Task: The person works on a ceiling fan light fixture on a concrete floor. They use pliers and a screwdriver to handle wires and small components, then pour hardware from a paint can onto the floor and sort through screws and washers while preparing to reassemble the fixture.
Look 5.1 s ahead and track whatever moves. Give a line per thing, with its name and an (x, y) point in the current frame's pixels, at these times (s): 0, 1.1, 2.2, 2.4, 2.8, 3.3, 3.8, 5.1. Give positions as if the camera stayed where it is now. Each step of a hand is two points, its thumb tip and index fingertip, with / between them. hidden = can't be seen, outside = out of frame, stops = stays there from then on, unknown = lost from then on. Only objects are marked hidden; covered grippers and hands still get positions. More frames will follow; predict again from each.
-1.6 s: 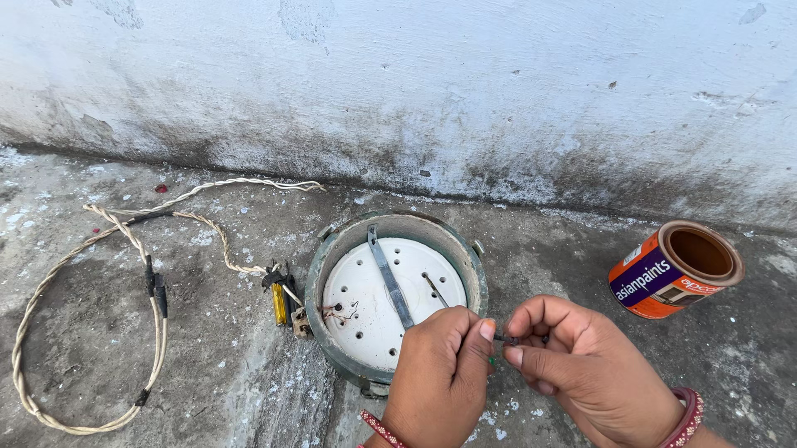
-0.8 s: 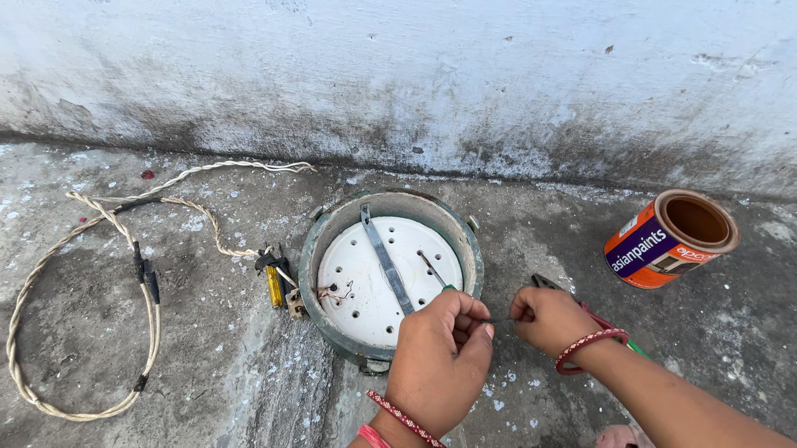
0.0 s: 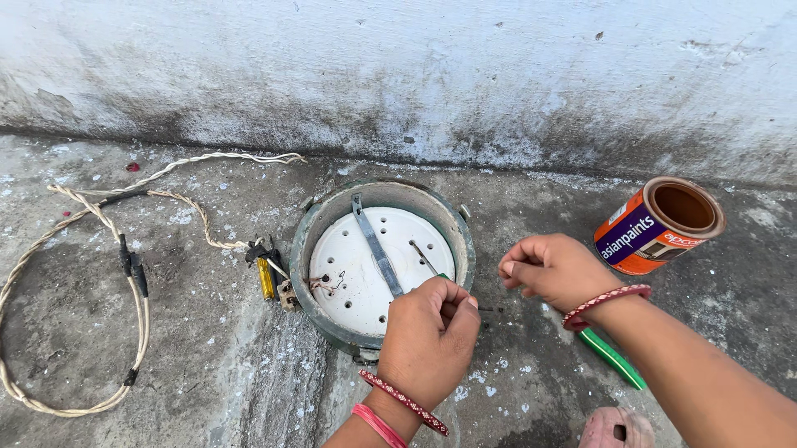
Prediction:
pliers with red and green handles: (595, 341) (595, 341) (595, 341) (595, 341) (575, 302) (550, 269) (507, 183) (494, 193)
small dark screw: (491, 309) (509, 316) (501, 310) stops
left hand: (472, 303)/(470, 310) (472, 299)/(470, 282) (256, 211)/(259, 194) (283, 231)/(290, 222) (272, 222)/(278, 211) (284, 218)/(293, 210) (302, 218)/(307, 212) (310, 201)/(306, 192)
right hand: (506, 269)/(504, 275) (526, 320)/(518, 314) (554, 267)/(564, 237) (568, 277)/(580, 266) (584, 338)/(593, 316) (560, 300)/(576, 291) (550, 203)/(543, 220) (541, 213)/(534, 214)

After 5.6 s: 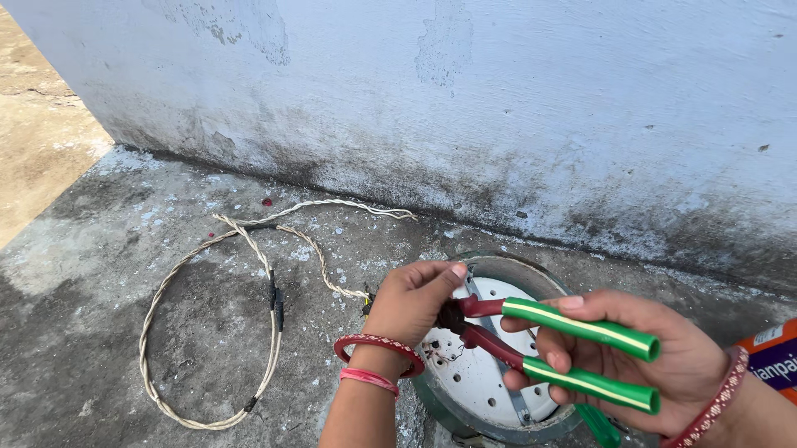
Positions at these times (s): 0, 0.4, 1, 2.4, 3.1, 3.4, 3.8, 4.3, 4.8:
pliers with red and green handles: (536, 340) (502, 257) (480, 272) (471, 286) (469, 286) (471, 288) (460, 297) (454, 298) (471, 288)
left hand: (459, 261)/(459, 265) (472, 267)/(469, 281) (465, 276)/(474, 258) (446, 287)/(456, 276) (445, 282)/(450, 274) (444, 290)/(452, 280) (416, 256)/(419, 210) (409, 241)/(409, 217) (449, 279)/(462, 247)
right hand: (577, 295)/(520, 320) (527, 246)/(509, 212) (493, 284)/(482, 281) (466, 312)/(467, 288) (474, 309)/(462, 253) (458, 321)/(451, 250) (462, 294)/(457, 250) (462, 303)/(473, 250) (474, 293)/(468, 253)

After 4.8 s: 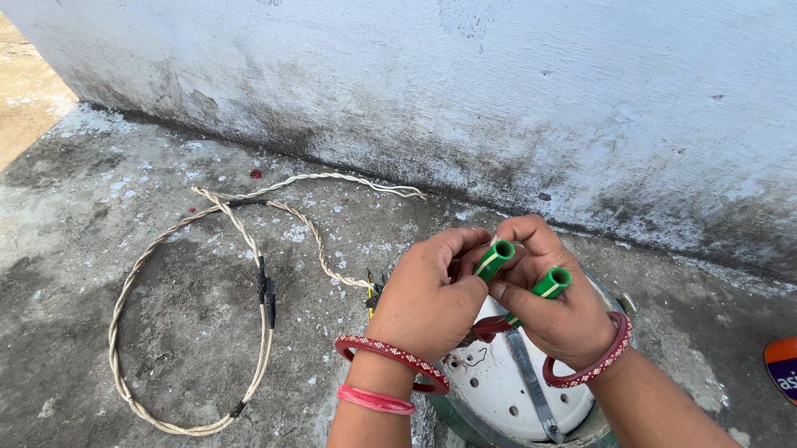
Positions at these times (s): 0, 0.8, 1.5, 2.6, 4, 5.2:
pliers with red and green handles: (508, 292) (518, 291) (511, 301) (475, 301) (477, 273) (496, 303)
left hand: (476, 279)/(490, 240) (484, 296)/(507, 267) (475, 303)/(484, 286) (443, 291)/(440, 293) (479, 298)/(461, 225) (505, 333)/(472, 297)
right hand: (502, 294)/(498, 247) (506, 308)/(507, 249) (512, 305)/(496, 268) (469, 291)/(461, 267) (422, 278)/(496, 185) (528, 341)/(490, 309)

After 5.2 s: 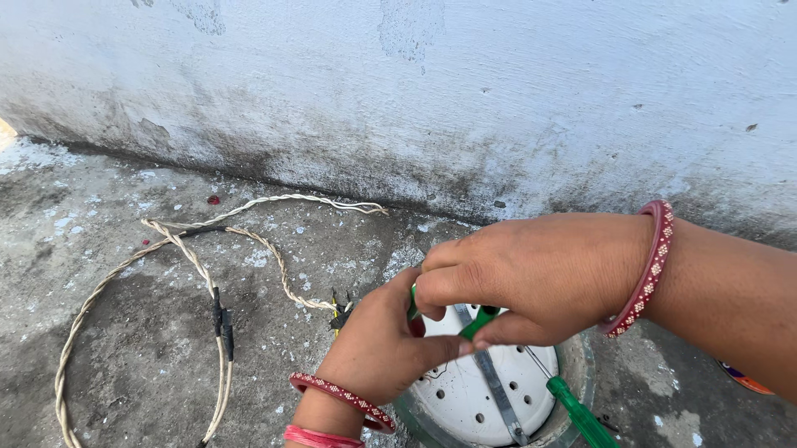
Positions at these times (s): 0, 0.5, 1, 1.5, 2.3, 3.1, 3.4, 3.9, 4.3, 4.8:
pliers with red and green handles: (455, 317) (445, 284) (455, 299) (430, 278) (450, 308) (653, 285) (638, 333) (622, 384) stops
left hand: (466, 346)/(435, 312) (436, 307)/(435, 301) (460, 347)/(444, 281) (457, 326)/(449, 318) (441, 323)/(429, 315) (484, 304)/(445, 233) (443, 295)/(409, 246) (440, 296)/(412, 255) (438, 299)/(409, 258) (437, 302)/(406, 262)
right hand: (484, 354)/(447, 325) (444, 308)/(475, 246) (464, 272)/(448, 256) (408, 312)/(447, 195) (473, 280)/(432, 282) (638, 251)/(667, 224) (644, 352)/(632, 325) (608, 371)/(607, 353) (428, 353)/(435, 349) (419, 355)/(413, 352)

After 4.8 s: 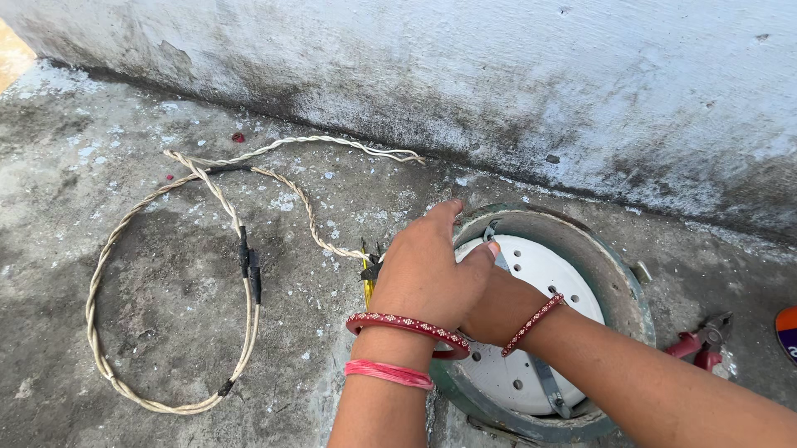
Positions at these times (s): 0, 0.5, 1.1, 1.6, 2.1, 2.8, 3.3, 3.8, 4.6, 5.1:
right hand: (454, 310)/(446, 308) (450, 316)/(434, 306) (439, 333)/(427, 310) (447, 332)/(432, 318) (462, 311)/(453, 313) (467, 310)/(457, 311) (469, 292)/(472, 294) (462, 311)/(461, 314) (466, 315)/(466, 321) (464, 306)/(467, 311)

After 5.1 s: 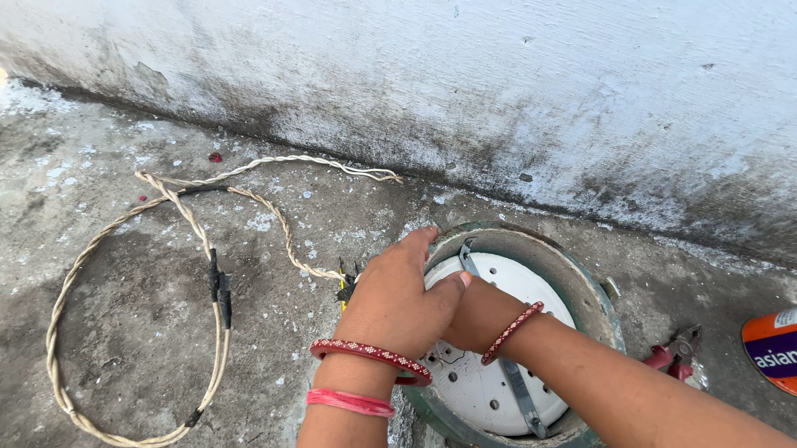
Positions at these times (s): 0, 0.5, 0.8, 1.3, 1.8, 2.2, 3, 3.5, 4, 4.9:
green-handled screwdriver: hidden hidden hidden hidden hidden (594, 379) (594, 379) (594, 379) (694, 302) (639, 421)
round green fixture with white perforated plate: (508, 339) (508, 339) (508, 339) (508, 339) (508, 339) (508, 339) (508, 339) (508, 330) (496, 328) (514, 321)
left hand: (460, 280)/(429, 233) (458, 279)/(426, 233) (452, 279)/(423, 234) (438, 284)/(414, 247) (425, 276)/(391, 241) (524, 321)/(500, 266) (440, 291)/(420, 256) (414, 283)/(369, 320) (408, 288)/(381, 325) (383, 264)/(384, 306)
right hand: (442, 323)/(445, 328) (441, 331)/(445, 336) (441, 305)/(443, 310) (435, 324)/(441, 318) (431, 321)/(432, 305) (630, 336)/(635, 326) (665, 396)/(641, 384) outside/(498, 390) (676, 314)/(687, 277) (472, 414)/(482, 376)

